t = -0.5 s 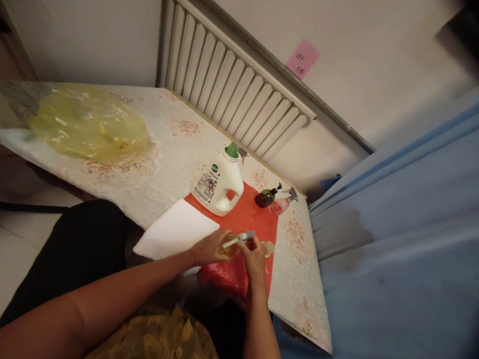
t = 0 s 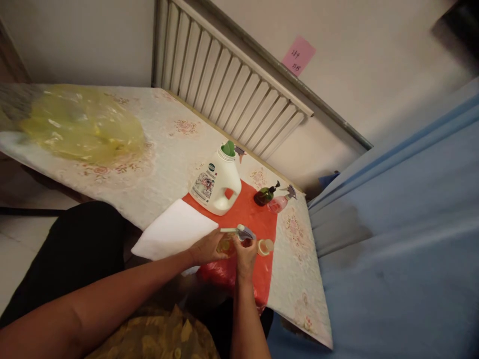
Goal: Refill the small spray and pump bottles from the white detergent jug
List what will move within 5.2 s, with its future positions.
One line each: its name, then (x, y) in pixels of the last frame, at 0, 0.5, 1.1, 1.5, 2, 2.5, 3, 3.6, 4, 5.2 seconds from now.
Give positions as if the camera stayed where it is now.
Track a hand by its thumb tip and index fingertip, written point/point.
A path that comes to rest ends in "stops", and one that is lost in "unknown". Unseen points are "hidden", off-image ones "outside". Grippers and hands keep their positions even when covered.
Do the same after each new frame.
right hand: (235, 235)/(242, 231) (236, 238)/(237, 236) (236, 240)/(235, 239) (233, 237)/(239, 236) (233, 233)/(240, 238) (237, 237)/(239, 238) stops

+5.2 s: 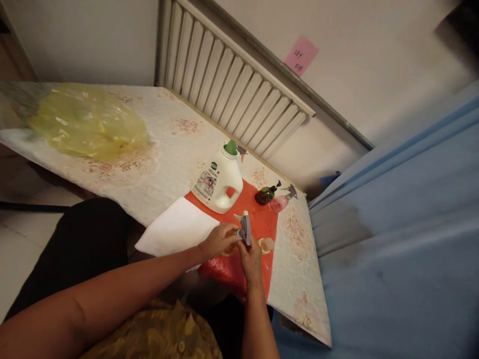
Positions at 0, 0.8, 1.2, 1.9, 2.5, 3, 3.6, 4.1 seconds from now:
grey and pale green trigger spray head: (245, 227) (247, 231) (247, 231) (245, 232) (247, 234) (247, 237) (246, 239) (243, 240)
right hand: (238, 240)/(238, 232) (239, 238)/(241, 234) (238, 237)/(238, 233) (243, 245)/(249, 240) (253, 241)/(249, 245) (248, 248)/(245, 248) (244, 242)/(240, 232) (241, 243)/(239, 238)

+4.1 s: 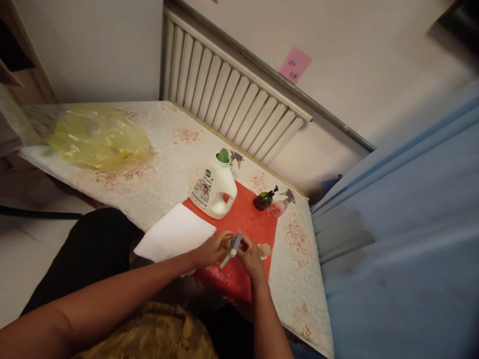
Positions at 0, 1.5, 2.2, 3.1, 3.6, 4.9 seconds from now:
small yellow spray bottle: (225, 250) hidden (271, 223) (271, 222) stops
grey and pale green trigger spray head: (236, 245) hidden (289, 218) (283, 213) stops
left hand: (232, 250)/(235, 235) (200, 225)/(202, 225) (198, 226)/(202, 224) (195, 227)/(200, 224) (195, 226)/(200, 226) (192, 232)/(199, 230)

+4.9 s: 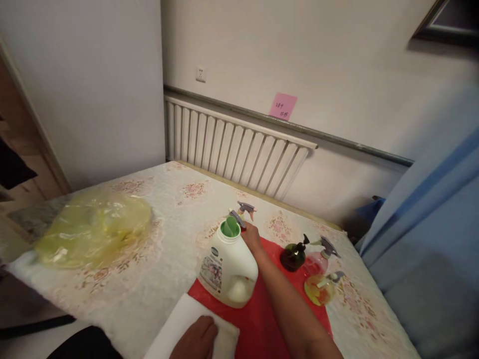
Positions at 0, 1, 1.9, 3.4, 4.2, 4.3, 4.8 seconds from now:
tall ribbed clear spray bottle: (238, 225) (288, 319) outside outside outside stops
right hand: (235, 228)/(235, 229) (296, 297)/(297, 289) outside/(288, 355) outside/(288, 354) outside stops

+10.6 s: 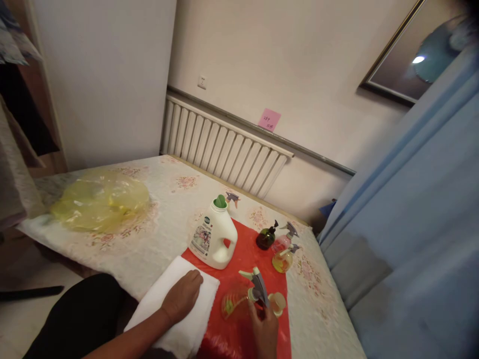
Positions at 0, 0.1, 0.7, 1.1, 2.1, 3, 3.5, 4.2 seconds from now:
tall ribbed clear spray bottle: (239, 298) (239, 299) (240, 298) (242, 300) (248, 310) (228, 327) (224, 343) (223, 354)
left hand: (197, 284)/(201, 289) (197, 284)/(201, 288) (198, 284)/(201, 287) (198, 284)/(202, 287) (207, 307)/(212, 288) (217, 354)/(225, 306) outside/(234, 338) outside/(238, 341)
right hand: (251, 298)/(253, 298) (250, 298)/(252, 299) (250, 298)/(253, 296) (252, 299)/(254, 293) (263, 311)/(263, 305) (243, 311)/(241, 303) (245, 320)/(238, 311) (241, 323)/(240, 317)

